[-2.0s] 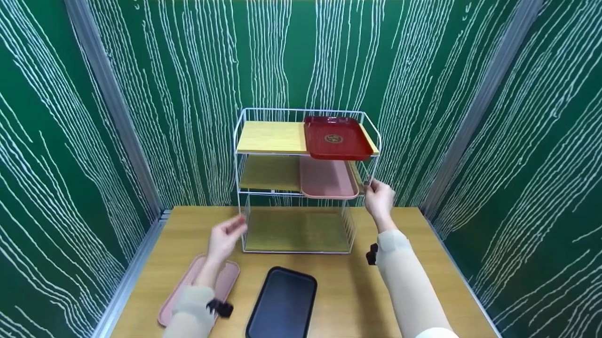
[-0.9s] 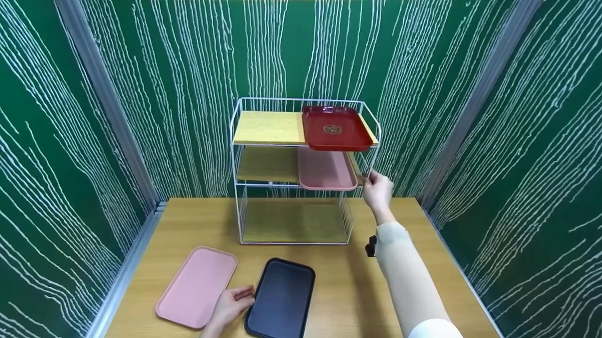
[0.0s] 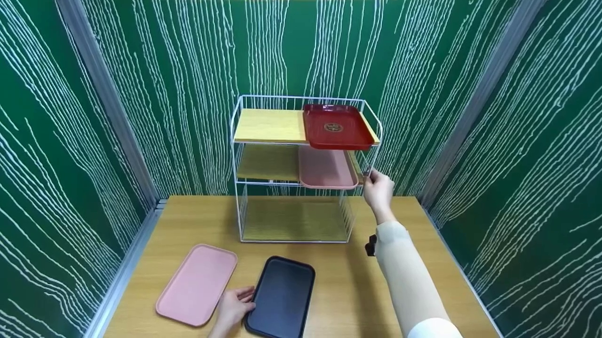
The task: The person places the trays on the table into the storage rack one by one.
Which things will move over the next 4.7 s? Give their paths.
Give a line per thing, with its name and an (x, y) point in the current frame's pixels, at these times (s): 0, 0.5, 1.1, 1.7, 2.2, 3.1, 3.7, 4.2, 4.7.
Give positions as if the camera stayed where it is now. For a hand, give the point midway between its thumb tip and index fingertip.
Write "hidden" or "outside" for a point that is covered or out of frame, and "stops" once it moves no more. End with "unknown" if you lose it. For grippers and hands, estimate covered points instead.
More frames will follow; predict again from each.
black rectangular tray: (280, 297) (280, 297) (280, 298) (280, 297) (278, 294) (268, 264) (260, 239) (261, 217) (266, 200)
left hand: (265, 295) (265, 295) (264, 295) (264, 297) (262, 293) (248, 268) (240, 247) (242, 226) (247, 210)

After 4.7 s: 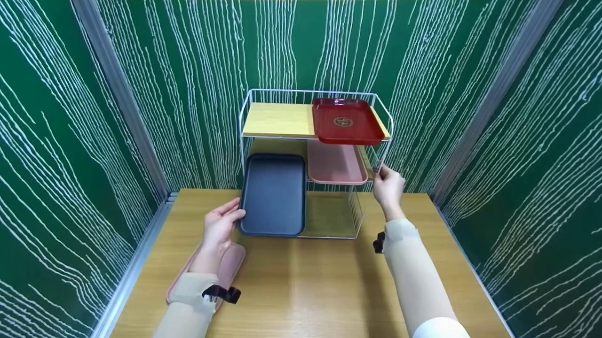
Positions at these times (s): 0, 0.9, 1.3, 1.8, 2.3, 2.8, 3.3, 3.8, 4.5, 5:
black rectangular tray: (274, 194) (277, 178) (278, 174) (278, 171) (281, 172) (281, 171) (281, 167) (281, 162) (281, 156) (282, 156)
left hand: (255, 204) (260, 181) (260, 178) (259, 175) (269, 191) (274, 186) (273, 183) (273, 180) (275, 173) (273, 171)

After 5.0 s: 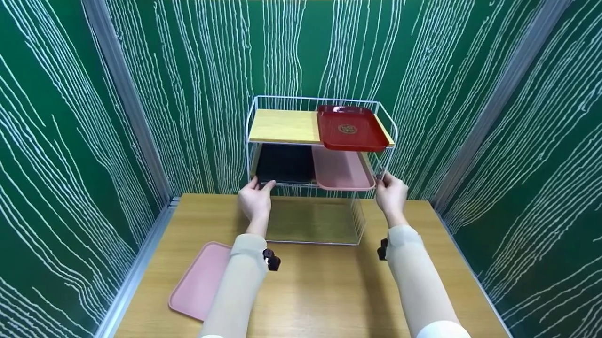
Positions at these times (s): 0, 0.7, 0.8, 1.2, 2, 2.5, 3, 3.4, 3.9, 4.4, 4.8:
left hand: (278, 177) (278, 176) (278, 177) (277, 178) (262, 213) (237, 249) (194, 273) (187, 288) stops

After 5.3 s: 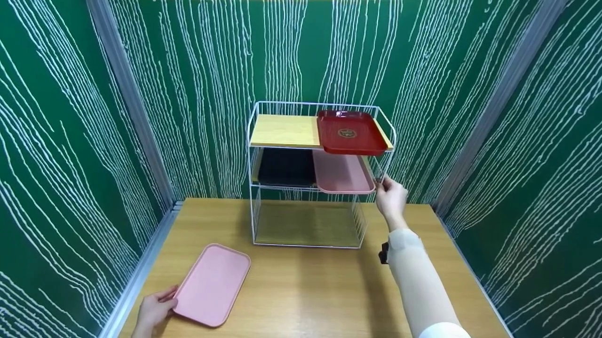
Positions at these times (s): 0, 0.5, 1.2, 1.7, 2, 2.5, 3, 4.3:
pink rectangular tray: (213, 284) (214, 283) (221, 275) (246, 275) (260, 276) (272, 264) (284, 251) (306, 230)
left hand: (190, 291) (191, 292) (197, 285) (220, 279) (237, 278) (253, 273) (271, 266) (301, 253)

